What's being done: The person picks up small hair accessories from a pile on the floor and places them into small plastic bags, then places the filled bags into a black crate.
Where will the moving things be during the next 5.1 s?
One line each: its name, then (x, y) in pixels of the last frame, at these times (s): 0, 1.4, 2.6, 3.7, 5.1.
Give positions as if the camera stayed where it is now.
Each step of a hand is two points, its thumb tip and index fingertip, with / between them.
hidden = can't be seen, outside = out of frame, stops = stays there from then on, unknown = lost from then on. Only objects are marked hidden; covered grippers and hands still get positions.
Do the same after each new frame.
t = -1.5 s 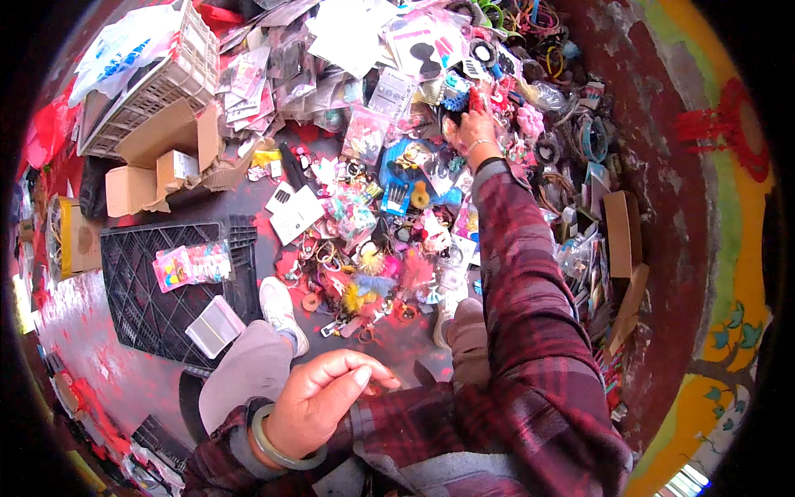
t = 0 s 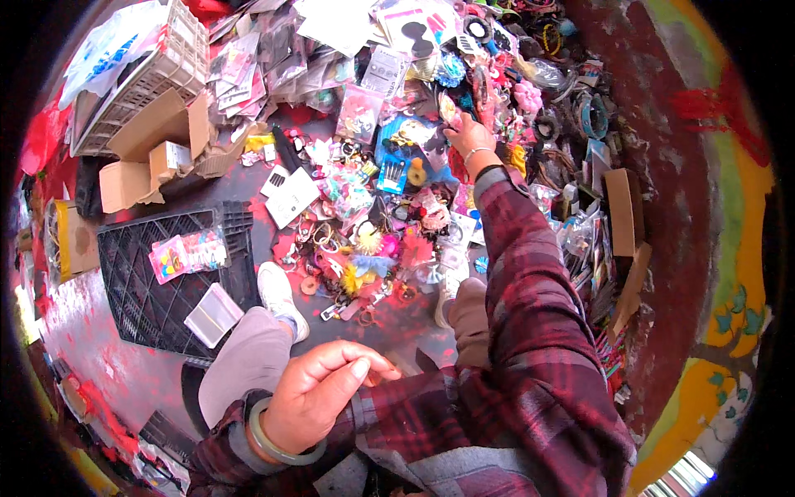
red polka-dot round pouch: (481, 94) (396, 171) (319, 259) (339, 233) (446, 163)
clear bag of colorful elastic bands: (451, 112) (340, 123) (247, 228) (170, 225) (199, 251)
left hand: (360, 366)/(385, 369) (351, 380)/(378, 384) (207, 288)/(211, 261) (161, 245)/(164, 238) (343, 337)/(351, 322)
right hand: (449, 131)/(464, 118) (371, 114)/(367, 134) (268, 217)/(283, 235) (295, 165)/(312, 181) (446, 129)/(448, 126)

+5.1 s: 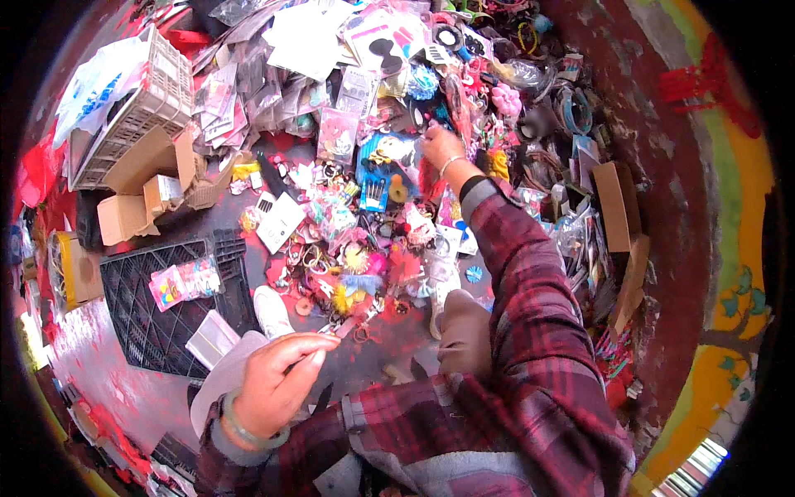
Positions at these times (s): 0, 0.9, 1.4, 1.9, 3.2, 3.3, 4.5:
red polka-dot round pouch: (430, 178) (496, 173) hidden hidden (497, 197) stops
teal pompom hair tie: hidden (499, 154) (444, 140) (392, 218) stops
white accessory card with barcode: hidden (428, 157) (428, 157) (428, 157) (494, 161) (498, 165) (521, 161)
blue plastic pack: (388, 165) (388, 165) (388, 165) (388, 165) (388, 165) (388, 165) (408, 159)
small pink hair clip: (344, 328) (350, 306) (359, 306) (362, 304) hidden hidden hidden
left hand: (316, 354)/(324, 341) (327, 323)/(333, 306) (333, 322)/(339, 308) (339, 327)/(347, 313) (343, 342)/(349, 324) stops
right hand: (427, 143)/(430, 140) (514, 150)/(508, 150) (467, 129)/(456, 134) (459, 140)/(458, 139) (509, 175)/(508, 168) (511, 178)/(510, 170) (442, 161)/(445, 159)

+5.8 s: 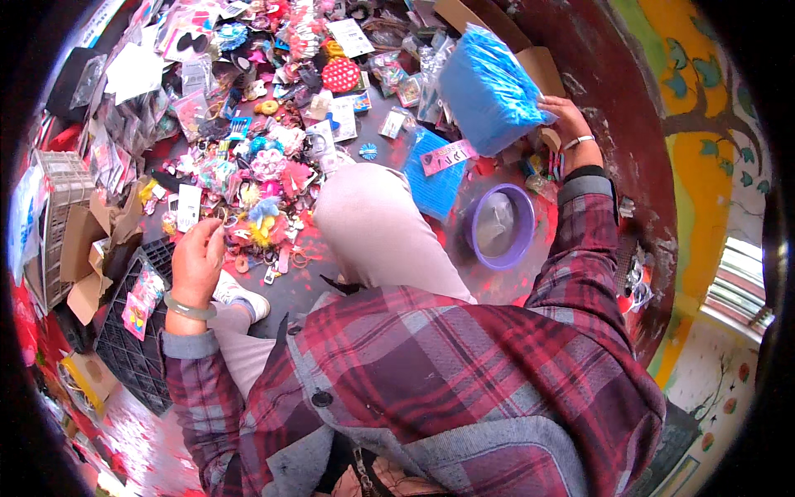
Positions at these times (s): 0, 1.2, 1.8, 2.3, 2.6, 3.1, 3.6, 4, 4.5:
blue plastic pack: (489, 91) (445, 155) hidden hidden hidden hidden hidden hidden hidden
blue ruffled scrunchie: (231, 37) (231, 37) (231, 37) (231, 37) (231, 37) (249, 30) (226, 73) (232, 154) (244, 172)
clear packet with printed white label: (196, 75) (196, 75) (196, 75) (205, 75) (168, 146) stops
small pink accessory packet: (191, 114) (191, 114) (191, 114) (191, 114) (199, 153) (184, 170) stops
packet with black bow pad: (190, 42) (190, 42) (190, 42) (190, 42) (190, 42) (206, 76) (183, 92) (159, 112) (159, 112)
packet of red and blue bow pads: hidden hidden hidden hidden hidden (210, 35) (184, 52) (180, 72) (188, 104)
left hand: (219, 229)/(218, 220) (233, 232)/(230, 223) (225, 253)/(217, 233) (203, 269)/(194, 246) (208, 270)/(198, 248) unknown
right hand: (539, 104)/(533, 97) (426, 183)/(431, 181) (251, 97)/(248, 89) (215, 92)/(225, 89) (212, 133)/(218, 124) (234, 39)/(253, 34) (235, 75)/(238, 65) (247, 152)/(243, 138) (260, 51)/(273, 40)

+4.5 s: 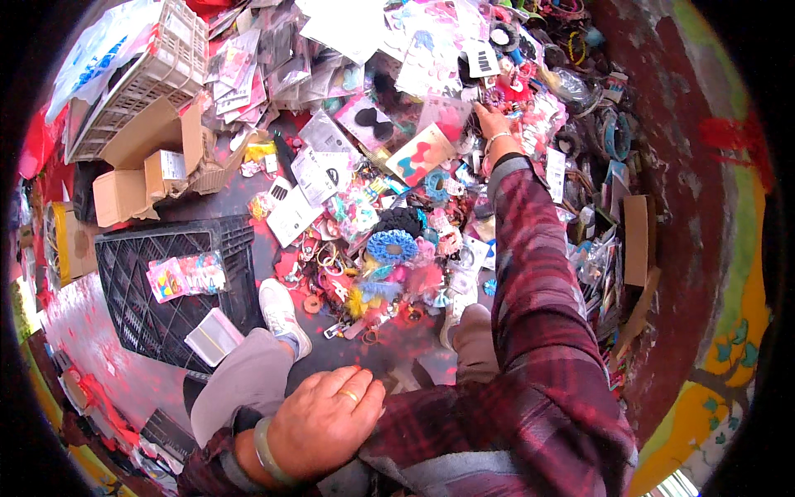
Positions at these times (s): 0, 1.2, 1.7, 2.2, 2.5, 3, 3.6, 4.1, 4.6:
packet of pink and blue flower pads: hidden hidden (431, 90) (395, 136) (400, 148) (422, 241) (360, 392) (271, 343) (262, 321)
packet with black butterfly pad: hidden hidden hidden hidden hidden hidden (421, 402) (396, 360) (356, 402)
white card of black hairpins: (482, 58) hidden (408, 212) (406, 210) (406, 210) hidden hidden hidden hidden
right hand: (471, 108)/(484, 104) (424, 132)/(425, 127) (422, 195)/(416, 189) (417, 132)/(423, 126) (431, 148)/(433, 146) (472, 249)/(470, 239) (435, 381)/(419, 365) (445, 319)/(435, 314) (390, 385)/(379, 366)

